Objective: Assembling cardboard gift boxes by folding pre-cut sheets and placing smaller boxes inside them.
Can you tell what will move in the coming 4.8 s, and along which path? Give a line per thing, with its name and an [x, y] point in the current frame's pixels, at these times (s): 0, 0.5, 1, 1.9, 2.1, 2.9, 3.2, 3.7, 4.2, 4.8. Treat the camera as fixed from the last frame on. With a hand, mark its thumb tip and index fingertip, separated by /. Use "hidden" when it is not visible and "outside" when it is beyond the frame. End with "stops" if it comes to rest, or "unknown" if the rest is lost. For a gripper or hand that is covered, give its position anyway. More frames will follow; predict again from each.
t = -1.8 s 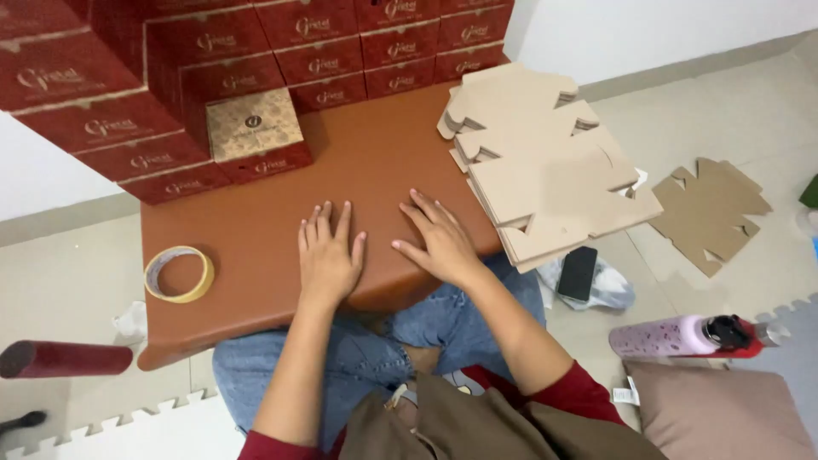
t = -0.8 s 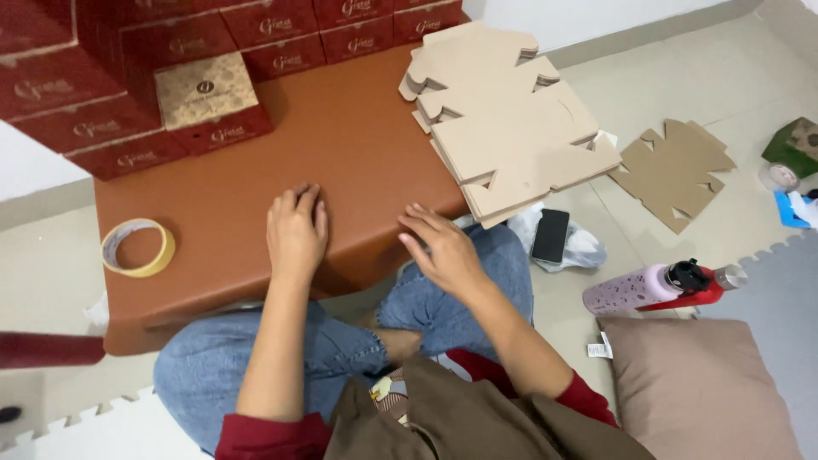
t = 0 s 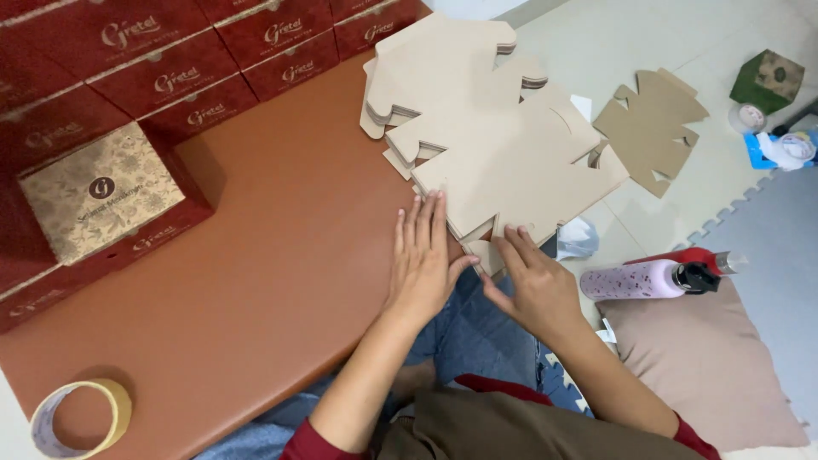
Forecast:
red and tan cardboard gift box sheet: [492, 134] [488, 143] [498, 136] [319, 230] [325, 227] [328, 230] [333, 232] [333, 304] [345, 289] [344, 284]
left hand: [478, 263]/[441, 196] [479, 260]/[439, 194] [476, 270]/[410, 192] [265, 368]/[267, 361] [263, 337]/[251, 322] [285, 345]/[262, 307] [326, 392]/[274, 315] outside/[263, 423] [259, 357]/[224, 340] [268, 365]/[237, 343]
right hand: [482, 275]/[496, 238] [524, 250]/[519, 220] [506, 234]/[504, 227] [403, 301]/[388, 290] [374, 279]/[367, 251] [306, 364]/[291, 300] [396, 355]/[376, 269] [460, 344]/[416, 328] [384, 281]/[379, 249] [301, 343]/[275, 302]

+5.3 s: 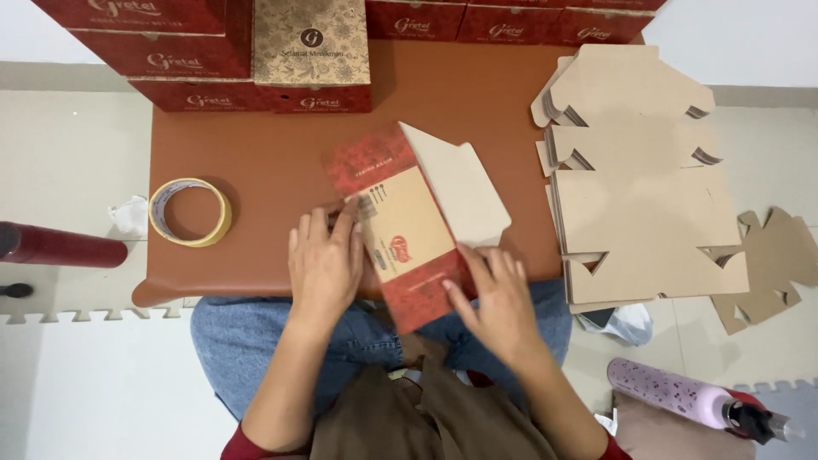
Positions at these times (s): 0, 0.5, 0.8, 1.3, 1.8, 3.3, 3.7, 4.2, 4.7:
red and tan cardboard gift box sheet: [415, 224] [418, 215] [420, 216] [419, 218] [433, 213] [398, 226] [442, 197] [451, 156] [456, 177]
left hand: [361, 225]/[355, 205] [421, 238]/[390, 184] [421, 236]/[392, 185] [420, 237]/[395, 188] [442, 257]/[432, 234] [369, 254]/[359, 211] [412, 292]/[410, 265] [426, 242]/[425, 202] [396, 275]/[403, 279]
right hand: [445, 287]/[457, 246] [442, 279]/[473, 230] [455, 198]/[468, 164] [479, 287]/[479, 251] [514, 244]/[516, 248] [414, 308]/[432, 237] [541, 170]/[544, 173] [510, 169]/[515, 138] [536, 266]/[519, 267]

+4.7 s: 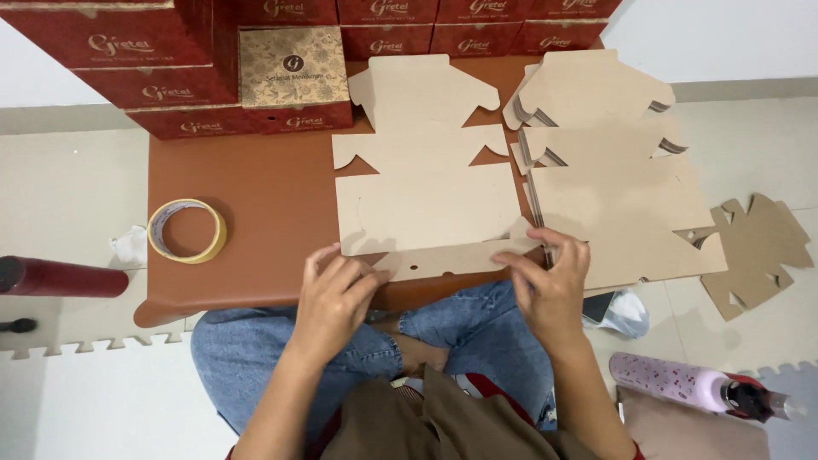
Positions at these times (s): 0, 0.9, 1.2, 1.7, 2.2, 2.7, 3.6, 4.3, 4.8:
red and tan cardboard gift box sheet: [428, 179] [421, 182] [424, 178] [421, 176] [422, 176] [423, 179] [420, 176] [421, 178] [431, 219]
left hand: [378, 276]/[385, 280] [386, 290]/[390, 289] [377, 281]/[359, 251] [415, 266]/[404, 264] [421, 277]/[404, 269] [420, 278]/[361, 236] [416, 283]/[398, 219] [420, 224]/[402, 166] [419, 262]/[390, 228]
right hand: [513, 258]/[496, 260] [489, 255]/[467, 243] [485, 257]/[495, 249] [481, 254]/[495, 235] [483, 252]/[496, 228] [484, 251]/[506, 217] [467, 249]/[503, 195] [463, 185]/[446, 157] [456, 237]/[467, 209]

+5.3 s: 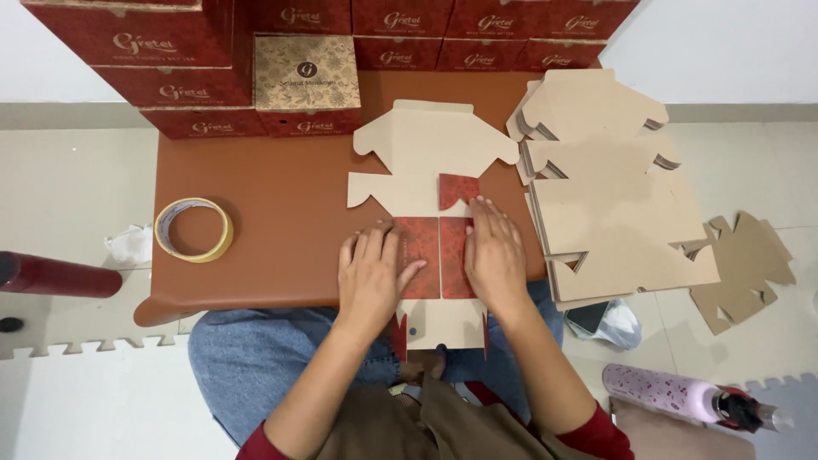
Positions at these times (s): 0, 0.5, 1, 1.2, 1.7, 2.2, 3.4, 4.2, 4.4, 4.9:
red and tan cardboard gift box sheet: [437, 226] [438, 227] [438, 227] [437, 227] [439, 226] [438, 227] [439, 230] [389, 234] [387, 229] [385, 221]
left hand: [427, 264]/[399, 230] [425, 263]/[380, 209] [421, 247]/[398, 204] [410, 207]/[406, 179] [404, 200]/[411, 178] [401, 202]/[411, 178] [409, 148]/[406, 128] [292, 254]/[288, 248] [295, 251]/[283, 253] [435, 249]/[436, 225]
right hand: [469, 230]/[472, 200] [476, 213]/[471, 185] [475, 213]/[470, 185] [474, 214]/[470, 185] [470, 205]/[466, 182] [477, 153]/[466, 133] [487, 153]/[482, 126] [550, 328]/[549, 269] [521, 302]/[539, 248] [519, 253]/[509, 250]

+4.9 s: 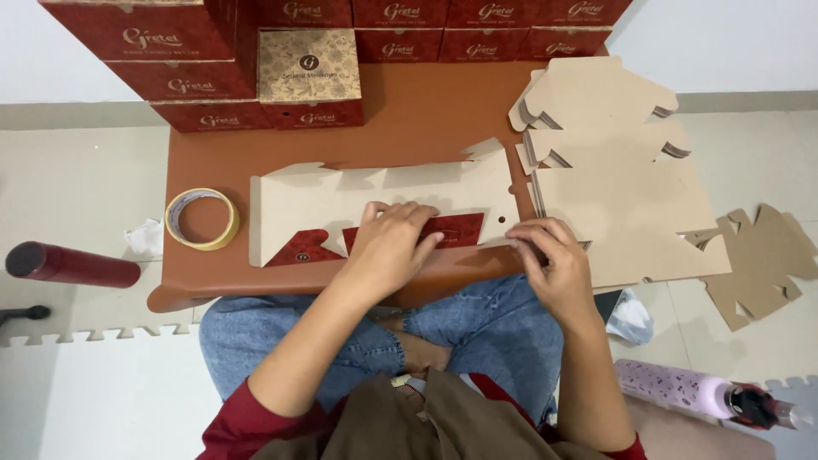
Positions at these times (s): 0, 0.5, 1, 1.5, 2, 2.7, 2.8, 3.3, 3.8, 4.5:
red and tan cardboard gift box sheet: [383, 211] [378, 211] [376, 213] [451, 233] [409, 165] [395, 171] [396, 171] [398, 165] [398, 166] [379, 160]
left hand: [433, 239]/[434, 215] [440, 229]/[444, 233] [449, 246]/[452, 248] [436, 304]/[442, 303] [399, 276]/[398, 236] [357, 245]/[356, 249] [353, 231]/[355, 235] [373, 230]/[379, 226] [362, 223]/[358, 233] [370, 228]/[366, 240]
right hand: [516, 242]/[506, 239] [490, 230]/[492, 226] [508, 221]/[478, 212] [572, 287]/[559, 275] [427, 271]/[403, 259] [390, 227]/[387, 226] [391, 229]/[387, 230] [393, 222]/[383, 225] [448, 202]/[440, 199] [396, 214]/[385, 217]

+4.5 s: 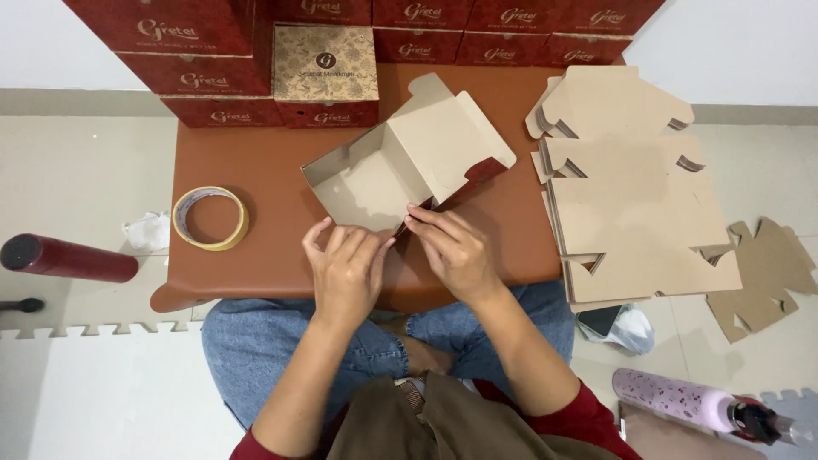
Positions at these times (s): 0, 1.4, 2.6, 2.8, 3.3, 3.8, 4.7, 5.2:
red and tan cardboard gift box sheet: [403, 166] [471, 193] [462, 197] [463, 201] [445, 187] [443, 192] [448, 241] [448, 240]
left hand: [391, 235]/[386, 247] [413, 201]/[420, 202] [431, 249]/[447, 236] [450, 283]/[446, 279] [404, 196]/[393, 177] [375, 144]/[375, 105] [373, 243]/[383, 206] [379, 259]/[390, 214]
right hand: [417, 222]/[406, 224] [490, 249]/[491, 249] [484, 264]/[468, 242] [541, 250]/[524, 241] [520, 176]/[522, 171] [520, 136]/[525, 136] [517, 252]/[521, 225] [508, 266]/[504, 223]

